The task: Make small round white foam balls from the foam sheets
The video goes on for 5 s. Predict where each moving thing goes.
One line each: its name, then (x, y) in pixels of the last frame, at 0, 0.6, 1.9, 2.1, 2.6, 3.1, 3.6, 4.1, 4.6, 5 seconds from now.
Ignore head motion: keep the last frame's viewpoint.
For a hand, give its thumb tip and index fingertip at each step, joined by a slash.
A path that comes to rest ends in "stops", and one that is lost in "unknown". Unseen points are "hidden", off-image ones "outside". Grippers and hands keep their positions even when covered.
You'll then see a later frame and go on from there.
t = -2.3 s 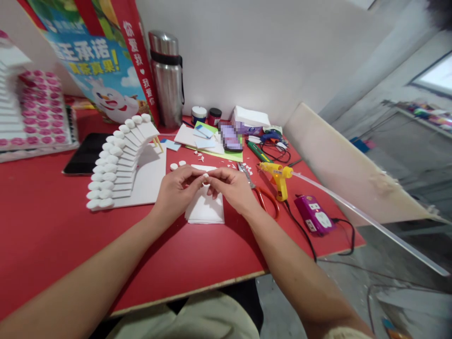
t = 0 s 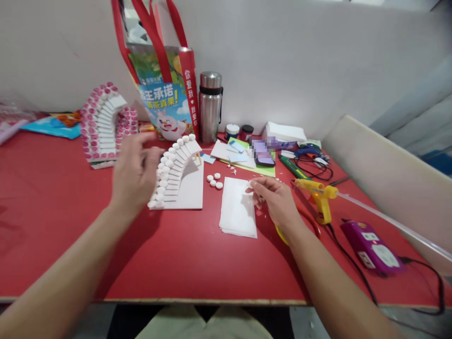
scissors with yellow and red handles: (285, 229) (285, 229) (285, 229) (285, 229) (285, 229) (285, 229) (286, 207) (285, 210) (299, 208) (286, 215)
left hand: (164, 153)/(163, 141) (251, 194)/(258, 186) (245, 188)/(249, 185) (245, 184)/(245, 183) (248, 184)/(246, 182) (251, 186)/(250, 187) (246, 184)/(244, 182) (246, 182)/(242, 179) stops
right hand: (250, 182)/(252, 185) (249, 185)/(254, 187) (254, 183)/(255, 191) (258, 178)/(260, 189) (257, 177)/(256, 191) (250, 183)/(253, 201) (286, 208)/(290, 209) (291, 224)/(293, 213) (287, 216)/(291, 201) (267, 223)/(281, 202)

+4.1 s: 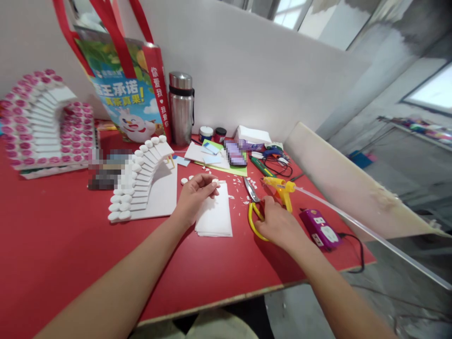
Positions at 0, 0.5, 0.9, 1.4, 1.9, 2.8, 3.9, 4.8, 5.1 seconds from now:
small white foam ball: (215, 183) (217, 180) (218, 180) (223, 184) (221, 185) (226, 189) (220, 186) (221, 184) (218, 187)
scissors with yellow and red handles: (256, 206) (267, 203) (256, 211) (246, 211) (243, 212) (256, 207) (265, 201) stops
left hand: (220, 183)/(216, 180) (218, 180)/(213, 178) (218, 181)/(215, 178) (226, 188)/(221, 182) (230, 191)/(226, 188) (228, 189)/(224, 186) (225, 187)/(223, 182) (224, 186)/(223, 180) (219, 189)/(224, 186)
right hand: (261, 218)/(263, 208) (257, 212)/(260, 198) (241, 220)/(252, 199) (234, 226)/(244, 201) (231, 223)/(241, 202) (249, 206)/(256, 200) (221, 181)/(215, 179) (230, 177)/(224, 179) (217, 187)/(220, 189)

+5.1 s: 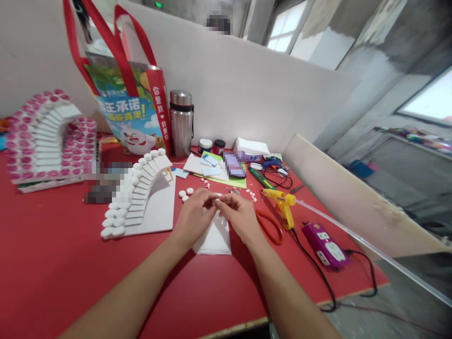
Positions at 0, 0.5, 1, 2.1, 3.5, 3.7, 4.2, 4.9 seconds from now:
small white foam ball: (216, 201) (218, 199) (217, 200) (215, 201) (187, 196) hidden hidden hidden
left hand: (217, 203)/(222, 199) (219, 200)/(219, 195) (221, 202)/(220, 196) (219, 198)/(217, 197) (188, 196)/(188, 199) (185, 208)/(184, 210) (200, 196)/(199, 196) (212, 205)/(213, 212)
right hand: (215, 201)/(218, 202) (218, 200)/(220, 198) (217, 200)/(220, 198) (217, 201)/(212, 197) (229, 192)/(233, 196) (229, 192)/(232, 196) (232, 194)/(234, 197) (217, 205)/(219, 211)

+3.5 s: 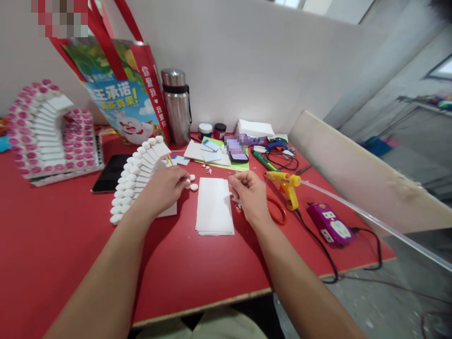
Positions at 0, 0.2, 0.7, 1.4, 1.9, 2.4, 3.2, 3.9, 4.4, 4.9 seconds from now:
single thin white sheet: hidden hidden hidden hidden hidden hidden hidden (214, 184) (214, 189) (245, 178)
stack of white sheets: (214, 206) (214, 206) (214, 206) (214, 206) (210, 205) (213, 200) (217, 185) stops
left hand: (189, 181)/(189, 185) (188, 194)/(187, 196) (201, 181)/(200, 181) (213, 189)/(214, 197) (205, 174)/(199, 190) (204, 172)/(204, 191) (226, 184)/(222, 201) (195, 166)/(190, 174) (201, 173)/(199, 177) (207, 170)/(205, 167)
right hand: (229, 176)/(234, 179) (229, 176)/(233, 179) (232, 177)/(234, 181) (217, 189)/(221, 195) (213, 219)/(217, 217) (213, 221)/(213, 214) (235, 189)/(231, 183) (210, 208)/(215, 200) (218, 201)/(217, 203) (263, 174)/(251, 169)

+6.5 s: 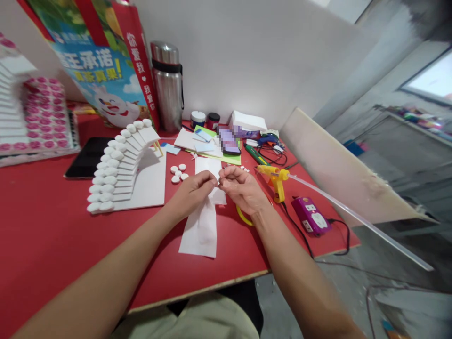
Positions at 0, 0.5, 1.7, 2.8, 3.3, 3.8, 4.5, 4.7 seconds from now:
single thin white sheet: (201, 224) (201, 223) (201, 219) (218, 193) (219, 187) (221, 189) (224, 188) (223, 183)
left hand: (215, 181)/(216, 187) (216, 185)/(216, 190) (212, 175)/(213, 182) (206, 168)/(201, 177) (203, 167)/(205, 169) (200, 164)/(196, 172) (211, 172)/(207, 175) (205, 171)/(205, 170)
right hand: (224, 185)/(225, 174) (221, 184)/(224, 179) (221, 177)/(223, 173) (216, 172)/(216, 174) (220, 169)/(214, 164) (221, 170)/(215, 164) (222, 172)/(217, 163) (222, 175)/(218, 163)

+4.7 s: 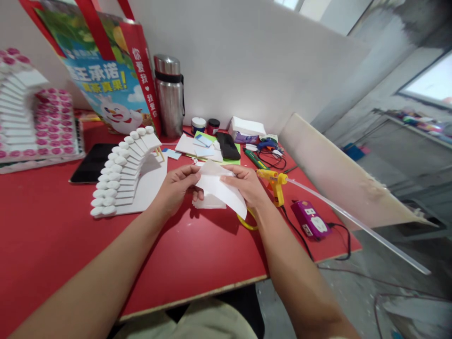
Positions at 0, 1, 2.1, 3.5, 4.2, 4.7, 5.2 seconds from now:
single thin white sheet: (222, 187) (219, 188) (214, 189) (221, 196) (230, 202) (234, 207) (211, 189)
left hand: (205, 175)/(205, 174) (205, 174)/(202, 169) (203, 174)/(207, 175) (210, 181)/(209, 183) (211, 185)/(209, 183) (205, 184)/(213, 187) (211, 184)/(204, 195)
right hand: (221, 179)/(218, 168) (237, 165)/(229, 161) (217, 184)/(210, 180) (210, 188)/(203, 187) (208, 186)/(213, 195) (212, 182)/(216, 190) (213, 187)/(215, 195)

